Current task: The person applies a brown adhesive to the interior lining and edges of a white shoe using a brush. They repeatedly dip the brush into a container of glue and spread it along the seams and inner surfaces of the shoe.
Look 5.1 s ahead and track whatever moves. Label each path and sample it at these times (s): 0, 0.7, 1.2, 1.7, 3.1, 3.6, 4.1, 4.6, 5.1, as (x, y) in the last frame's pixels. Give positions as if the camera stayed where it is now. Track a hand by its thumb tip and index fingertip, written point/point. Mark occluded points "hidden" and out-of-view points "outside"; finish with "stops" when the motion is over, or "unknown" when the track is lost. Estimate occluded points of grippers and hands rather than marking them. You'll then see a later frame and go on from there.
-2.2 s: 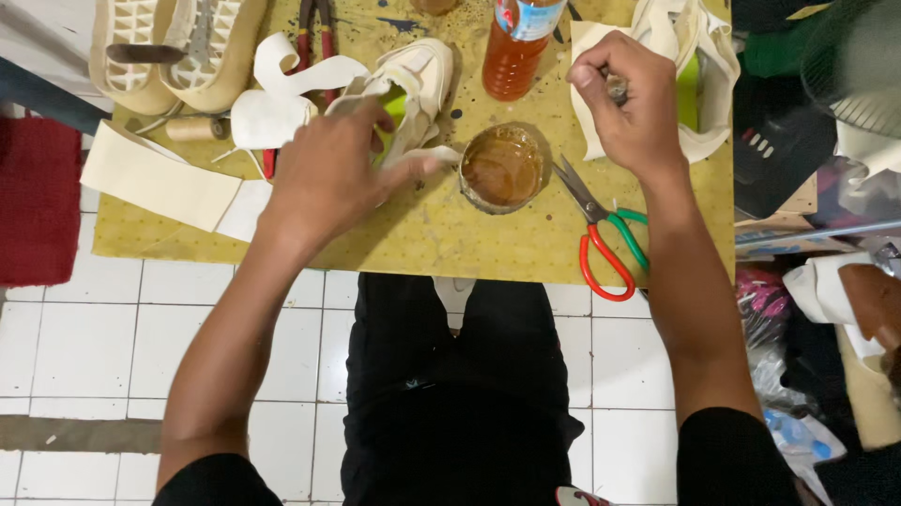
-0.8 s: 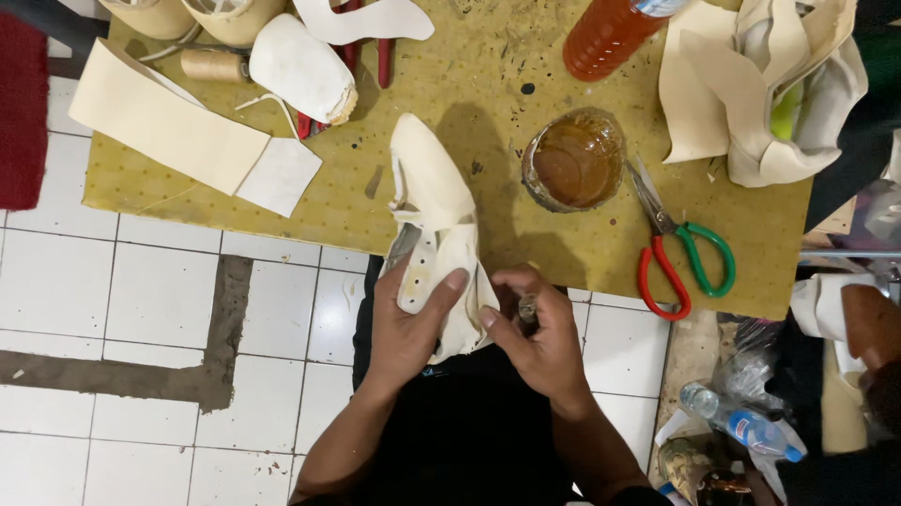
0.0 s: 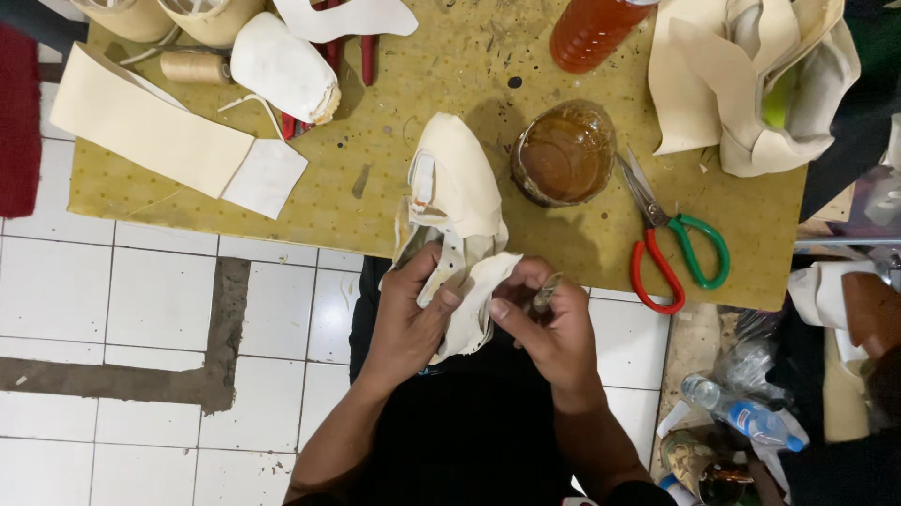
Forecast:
white shoe with green insole: (453, 232) (460, 227) (463, 226) (464, 229) (435, 200) (446, 205) (449, 194) stops
wooden-handled glue brush: (543, 297) (556, 296) (542, 325) (545, 314) (509, 282) (517, 288) (534, 284) (542, 285) (536, 291)
left hand: (461, 282)/(468, 287) (487, 313)/(479, 260) (491, 309)/(477, 242) (493, 344)/(463, 291) (453, 306)/(427, 267) (452, 301)/(417, 261) (463, 300)/(432, 251) (477, 301)/(447, 248) (477, 298)/(454, 250)
right hand: (492, 311)/(496, 298) (502, 300)/(497, 291) (486, 326)/(487, 312) (488, 319)/(491, 310) (450, 303)/(467, 244) (456, 295)/(488, 223) (465, 288)/(494, 230) (489, 285)/(527, 194) (493, 297)/(524, 217)

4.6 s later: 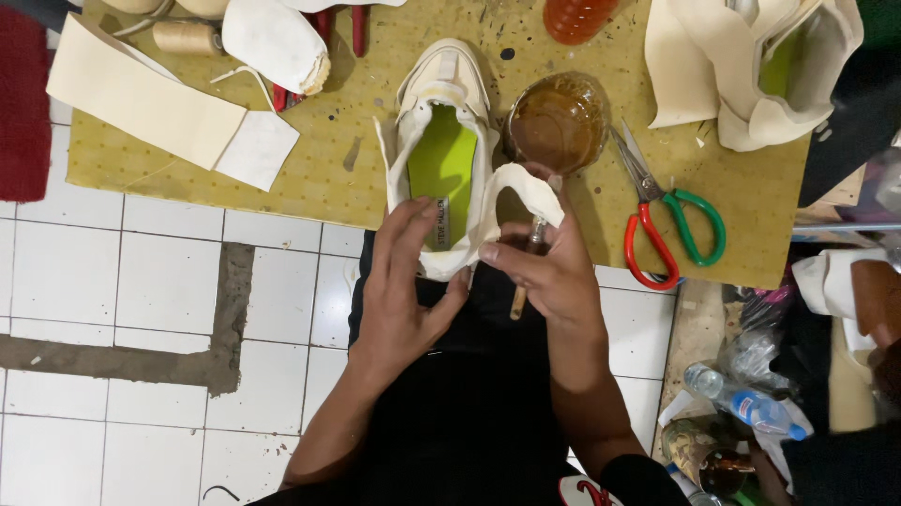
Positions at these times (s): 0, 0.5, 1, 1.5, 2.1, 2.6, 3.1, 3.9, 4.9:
white shoe with green insole: (441, 157) (441, 157) (439, 157) (440, 159) (430, 190) (408, 185) (400, 186) (397, 186) (429, 185)
wooden-handled glue brush: (531, 256) (527, 265) (528, 263) (530, 263) (498, 279) (455, 272) (447, 265) (461, 252) (519, 303)
left hand: (467, 271)/(434, 215) (466, 268)/(440, 216) (472, 264)/(449, 215) (474, 278)/(441, 236) (451, 323)/(399, 299) (412, 301)/(367, 285) (362, 290)/(366, 292) (381, 285)/(350, 274) (444, 282)/(425, 295)
right hand: (478, 256)/(517, 164) (484, 270)/(516, 191) (479, 269)/(525, 195) (472, 278)/(543, 184) (464, 278)/(472, 257) (413, 280)/(418, 266) (403, 269)/(411, 265) (413, 264)/(435, 271) (475, 291)/(469, 261)

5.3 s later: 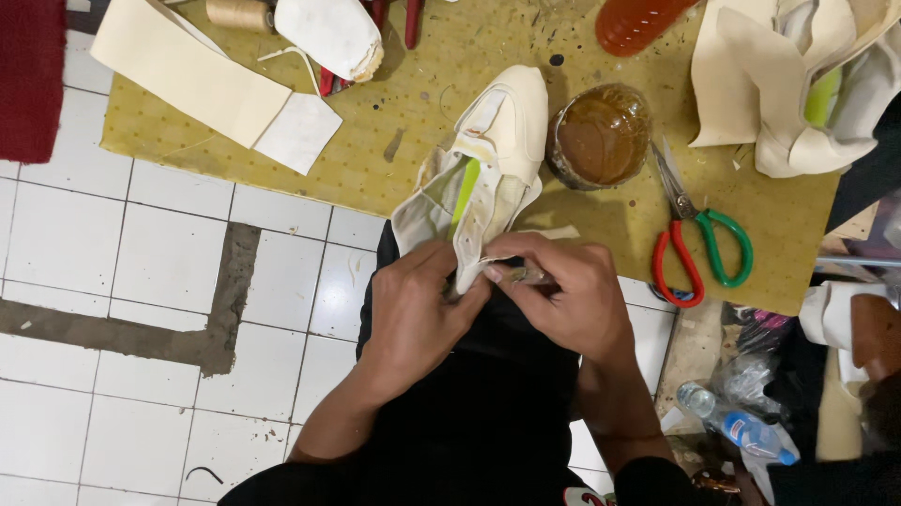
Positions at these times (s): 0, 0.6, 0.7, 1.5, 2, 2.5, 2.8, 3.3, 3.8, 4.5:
white shoe with green insole: (483, 180) (483, 177) (481, 176) (481, 175) (474, 179) (476, 202) (477, 204) (473, 202) (468, 202) (462, 211)
wooden-handled glue brush: (529, 275) (530, 279) (528, 284) (531, 267) (645, 212) (707, 200) (686, 179) (659, 167) (724, 168) (696, 196)
left hand: (486, 277)/(463, 289) (495, 276)/(466, 286) (492, 277)/(465, 283) (489, 273)/(471, 280) (480, 273)/(458, 282) (479, 290)/(472, 263) (484, 287)/(471, 283) (472, 283)/(469, 255) (461, 274)/(465, 268) (463, 285)/(468, 254)
right hand: (487, 275)/(480, 254) (486, 284)/(480, 269) (486, 280)/(480, 270) (484, 272)/(479, 256) (651, 238)/(689, 178) (696, 192)/(678, 172) (658, 168)/(640, 153) (630, 169)/(634, 159) (709, 153)/(706, 158) (689, 182)/(676, 209)

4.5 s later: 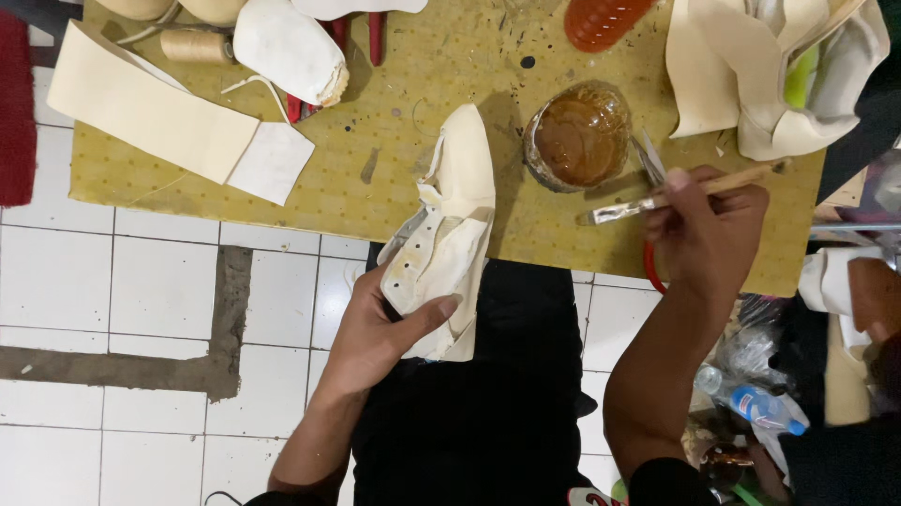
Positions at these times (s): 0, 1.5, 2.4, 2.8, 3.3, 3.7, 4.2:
white shoe with green insole: (448, 232) (467, 253) (474, 262) (472, 264) (469, 262) (466, 261) (443, 259)
wooden-handled glue brush: (683, 194) (603, 332) (601, 353) (619, 371) (611, 386) (602, 377) (645, 336)
left hand: (455, 308)/(458, 274) (482, 342)/(490, 318) (485, 357)/(484, 359) (488, 360)/(493, 345) (491, 358)/(497, 328) (494, 361)/(491, 348) (492, 332)/(461, 281)
right hand: (675, 180)/(664, 208) (568, 320)/(578, 304) (569, 344)/(570, 334) (588, 362)/(601, 346) (575, 373)/(575, 360) (567, 371)/(565, 346) (629, 348)/(620, 337)

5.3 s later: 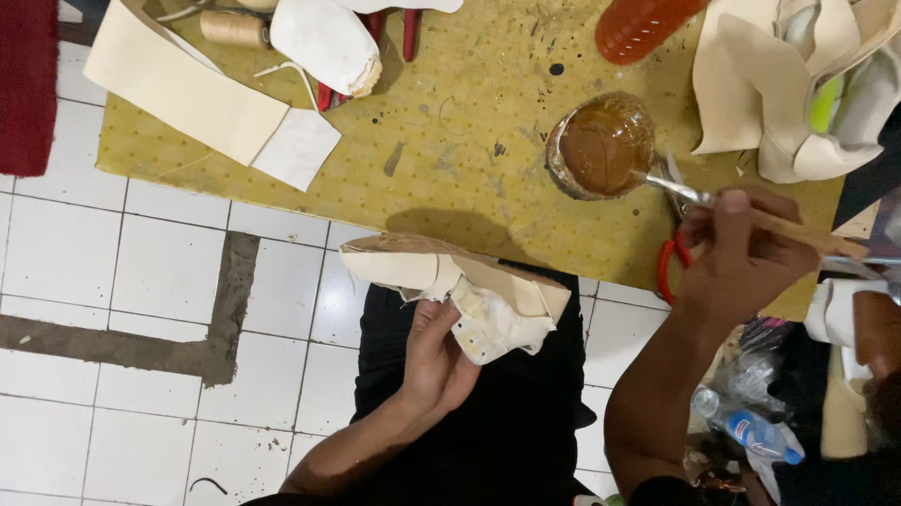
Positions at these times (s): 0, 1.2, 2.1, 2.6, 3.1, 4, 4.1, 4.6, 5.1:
white shoe with green insole: (459, 288) (486, 283) (483, 287) (481, 290) (481, 296) (489, 300) (489, 300) (484, 299) (479, 300)
wooden-handled glue brush: (746, 214) (595, 421) (616, 414) (621, 401) (631, 405) (638, 408) (651, 401) (646, 395) (641, 384)
left hand: (461, 310)/(467, 281) (480, 334)/(496, 338) (473, 332)/(510, 302) (482, 323)/(503, 325) (478, 316)/(503, 300) (489, 321)/(515, 290) (490, 323)/(514, 287) (487, 327)/(508, 307) (477, 344)/(505, 316)
right hand: (735, 198)/(725, 211) (551, 415)/(557, 403) (574, 416)/(578, 388) (572, 399)/(586, 382) (578, 403)/(586, 386) (581, 411)/(583, 395) (593, 401)/(604, 386) (586, 402)/(592, 380) (608, 407)/(607, 365)

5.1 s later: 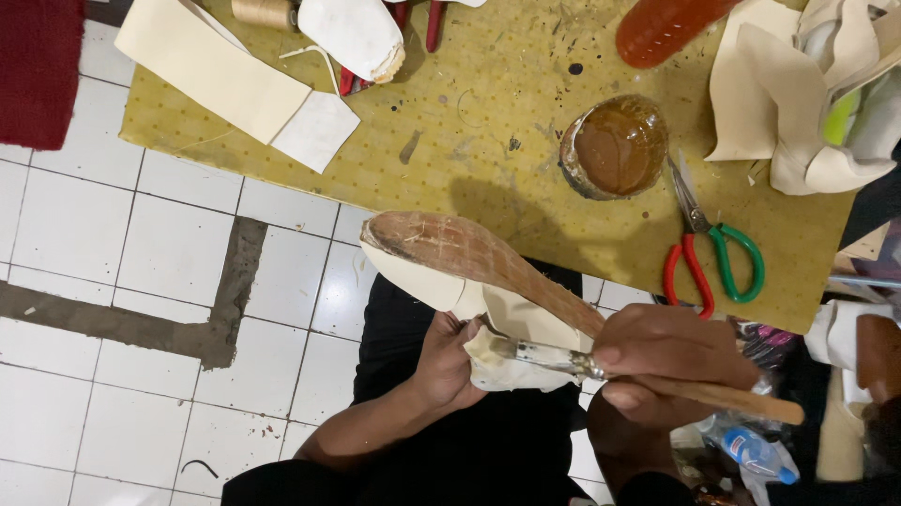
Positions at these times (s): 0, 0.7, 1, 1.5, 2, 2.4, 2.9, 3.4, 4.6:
white shoe with green insole: (486, 291) (482, 293) (467, 288) (461, 279) (440, 282) (436, 272) (478, 281) (486, 283) (490, 281)
wooden-handled glue brush: (645, 378) (658, 391) (730, 368) (701, 184) (787, 219) (751, 228) (666, 373) (638, 403) (660, 393)
left hand: (481, 334)/(510, 309) (479, 341)/(504, 304) (462, 314)/(482, 291) (454, 300)/(466, 298) (401, 327)/(434, 282) (407, 333)/(446, 270) (484, 305)/(503, 284) (497, 307)/(510, 290) (500, 307)/(515, 282)
right hand: (611, 399)/(612, 358) (612, 404)/(613, 373) (680, 367)/(680, 370) (660, 186)/(661, 174) (769, 197)/(763, 218) (752, 216)/(728, 238) (623, 387)/(621, 352) (576, 404)/(576, 393) (605, 408)/(593, 390)

